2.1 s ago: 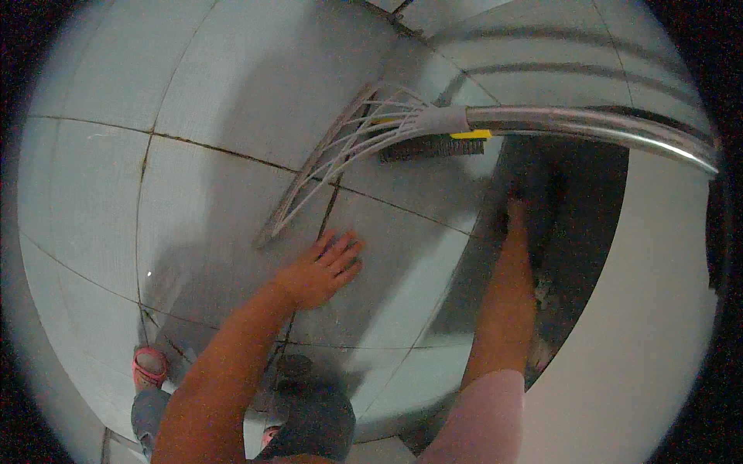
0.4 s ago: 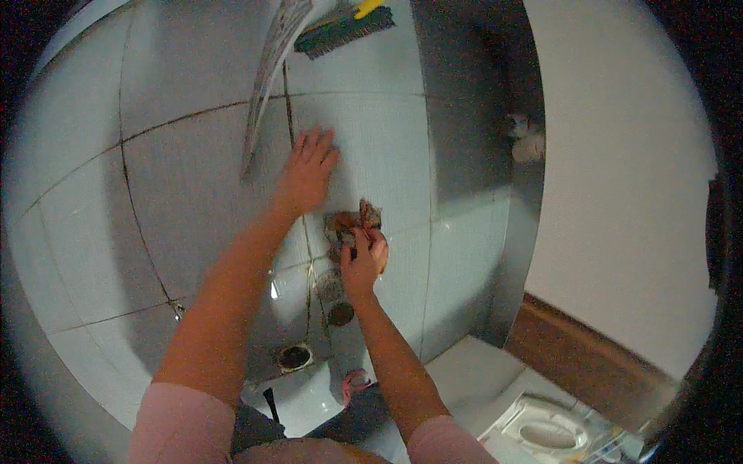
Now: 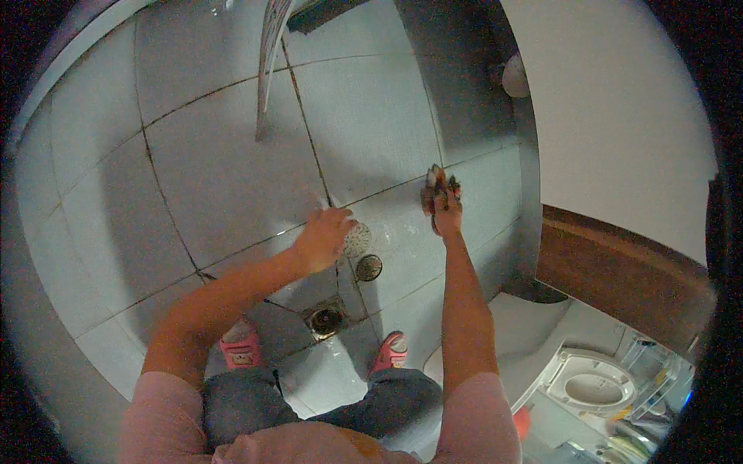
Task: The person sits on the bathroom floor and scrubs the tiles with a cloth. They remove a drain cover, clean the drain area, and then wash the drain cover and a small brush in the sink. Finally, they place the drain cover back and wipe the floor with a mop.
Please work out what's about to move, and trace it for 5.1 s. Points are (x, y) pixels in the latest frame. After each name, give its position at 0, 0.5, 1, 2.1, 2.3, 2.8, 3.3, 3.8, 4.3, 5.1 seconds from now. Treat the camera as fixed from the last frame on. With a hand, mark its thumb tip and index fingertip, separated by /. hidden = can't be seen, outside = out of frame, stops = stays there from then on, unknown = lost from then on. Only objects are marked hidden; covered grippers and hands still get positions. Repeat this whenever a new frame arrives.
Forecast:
orange and grey patterned cloth: (440, 190) (415, 198) (415, 204) stops
small dark perforated drain strainer: (369, 268) (369, 268) (366, 265) (426, 289) (422, 291) (413, 296) (416, 301) (414, 300) stops
round silver drain cover: (355, 239) (344, 241) (325, 239) hidden hidden (326, 244) stops
left hand: (338, 238)/(352, 218) (329, 259)/(346, 233) (306, 259)/(319, 242) (379, 296)/(397, 265) (385, 304)/(406, 269) (390, 311)/(415, 276) (391, 315)/(413, 273) (392, 315)/(413, 271) (396, 310)/(414, 269) (396, 312)/(414, 277)
right hand: (433, 197)/(446, 185) (401, 216)/(414, 196) (373, 270)/(378, 269) (426, 295)/(428, 291) (423, 297)/(425, 294) (412, 300)/(413, 294) (415, 310)/(417, 293) (419, 307)/(416, 290) (418, 313)/(419, 296) (418, 307)/(425, 296)

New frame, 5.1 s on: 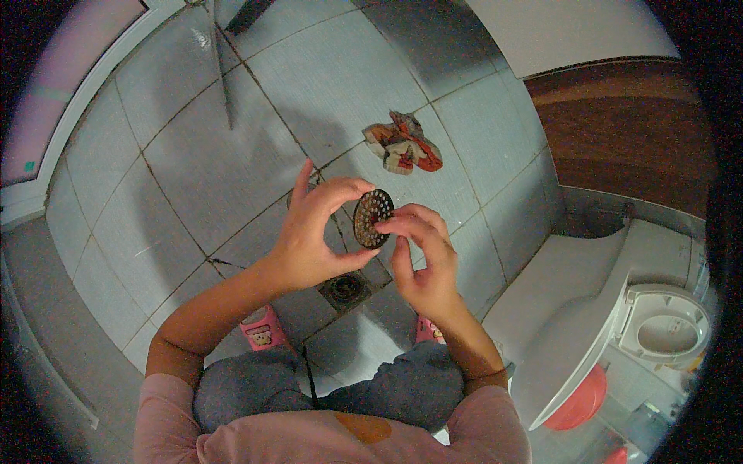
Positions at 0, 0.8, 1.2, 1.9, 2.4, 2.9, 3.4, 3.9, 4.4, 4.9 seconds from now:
small dark perforated drain strainer: (373, 218) (381, 237) (323, 217) (267, 199) stops
left hand: (371, 248)/(362, 194) (372, 261)/(374, 208) (274, 214)/(280, 176) (302, 228)/(309, 214) (306, 237)/(310, 226) (300, 237)/(305, 224) (296, 235)/(301, 222) stops
right hand: (398, 239)/(392, 219) (401, 222)/(417, 207) (421, 210)/(428, 198) (385, 185)/(380, 164) (378, 245)/(363, 220) (394, 240)/(373, 218) (392, 249)/(372, 225) (395, 249)/(374, 227) (386, 230)/(394, 198) (374, 235)/(389, 198)

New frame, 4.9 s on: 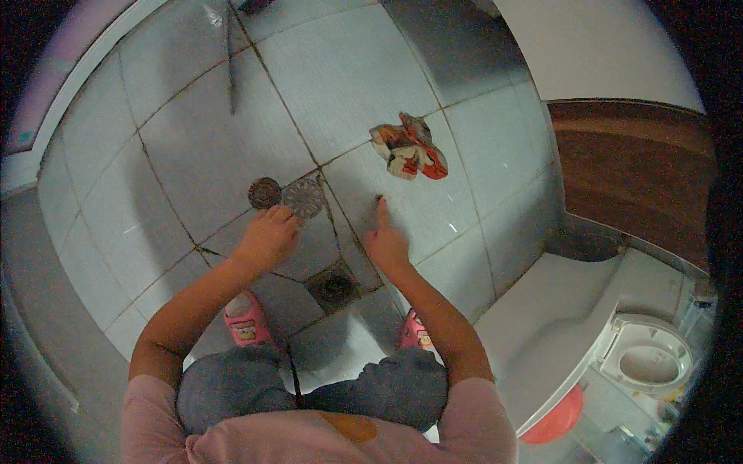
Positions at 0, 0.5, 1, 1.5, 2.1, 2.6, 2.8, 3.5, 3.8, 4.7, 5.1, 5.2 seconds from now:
small dark clump of drain debris: (380, 197) (371, 209) (363, 219) (364, 216) (372, 208) (370, 212) (369, 214) (400, 225) (422, 233) hidden hidden hidden
left hand: (290, 237)/(296, 222) (290, 232)/(296, 219) (290, 234)/(296, 220) (289, 235)/(294, 222) (290, 239)/(298, 220) (291, 238)/(297, 221) (287, 233)/(292, 221) (282, 231)/(287, 217) (178, 290)/(174, 274) unknown
right hand: (372, 238)/(391, 202) (373, 216)/(376, 190) (379, 227)/(381, 207) (369, 212)/(374, 203) (373, 219)/(371, 199) (371, 230)/(375, 209) (372, 226)/(380, 205) (369, 214)/(369, 207) (407, 234)/(411, 223) outside/(519, 459) outside unknown

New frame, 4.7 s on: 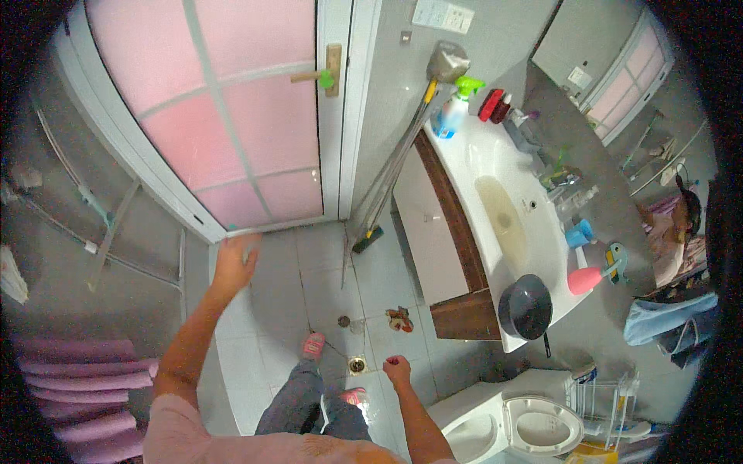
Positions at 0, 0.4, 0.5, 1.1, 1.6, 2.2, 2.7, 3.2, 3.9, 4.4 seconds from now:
frosted glass door with white frame: (221, 110) (221, 110) (215, 90) (219, 100) (207, 125) (126, 227) (113, 278) (127, 292) stops
left hand: (254, 250)/(256, 238) (300, 84)/(301, 69) (305, 87)/(305, 77) (307, 99)/(312, 93) (287, 154)/(293, 148) (192, 337)/(183, 316) (199, 402)/(187, 396) (201, 437)/(198, 438) (240, 409)/(238, 405) (211, 355)/(212, 353)
right hand: (383, 363)/(387, 360) (378, 371)/(382, 368) (378, 374)/(382, 371) (372, 374)/(375, 372) (386, 369)/(389, 366) (394, 358)/(397, 354) (352, 312)/(355, 308) (294, 187)/(297, 184) (328, 124)/(328, 123) (332, 130)/(334, 132)

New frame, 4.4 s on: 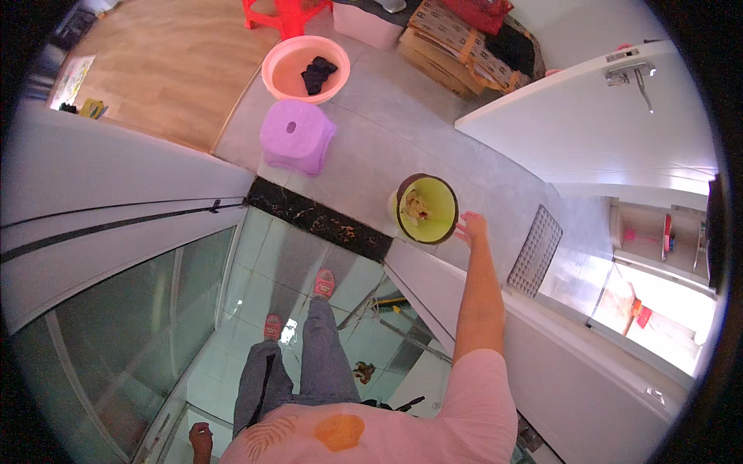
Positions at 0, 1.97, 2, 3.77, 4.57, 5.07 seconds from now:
orange and grey patterned cloth: (363, 372) (363, 372) (363, 372) (318, 386) (319, 388) (295, 380)
left hand: (206, 426)/(206, 424) (353, 321)/(356, 321) (353, 319)/(356, 319) (339, 323)/(340, 323) stops
right hand: (465, 214)/(465, 211) (348, 373)/(360, 369) (351, 372)/(363, 368) (318, 390)/(319, 397) (312, 384)/(320, 390) (292, 375)/(296, 381)

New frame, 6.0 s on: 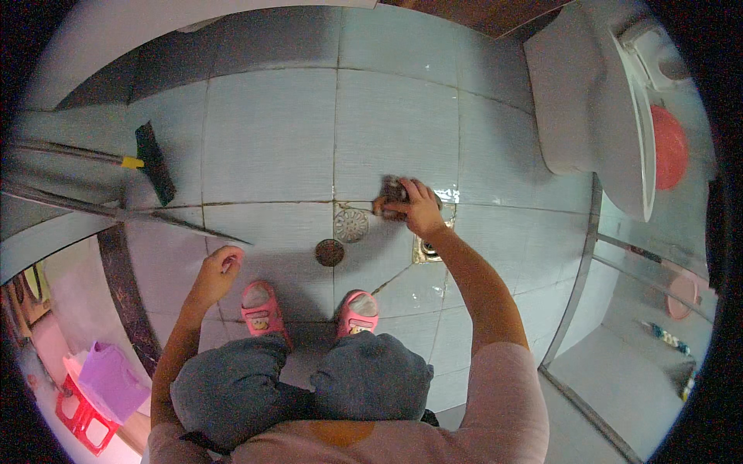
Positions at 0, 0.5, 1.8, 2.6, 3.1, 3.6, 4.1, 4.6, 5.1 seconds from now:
orange and grey patterned cloth: (396, 196) (447, 270) (447, 260) (449, 257) (503, 261) (476, 240) (457, 223) (499, 252) (497, 263)
left hand: (237, 263)/(240, 254) (275, 257)/(280, 248) (449, 236)/(441, 236) (459, 223)/(447, 223) (519, 252)/(514, 256) (480, 237)/(471, 230) (458, 230)/(448, 219) (477, 208)/(520, 228) (502, 227)/(488, 250)
right hand: (397, 215)/(386, 208) (445, 267)/(446, 259) (432, 253)/(421, 257) (442, 257)/(425, 253) (507, 281)/(481, 266) (451, 243)/(450, 254) (422, 242)/(428, 246) (501, 275)/(488, 279) (469, 279)/(460, 288)

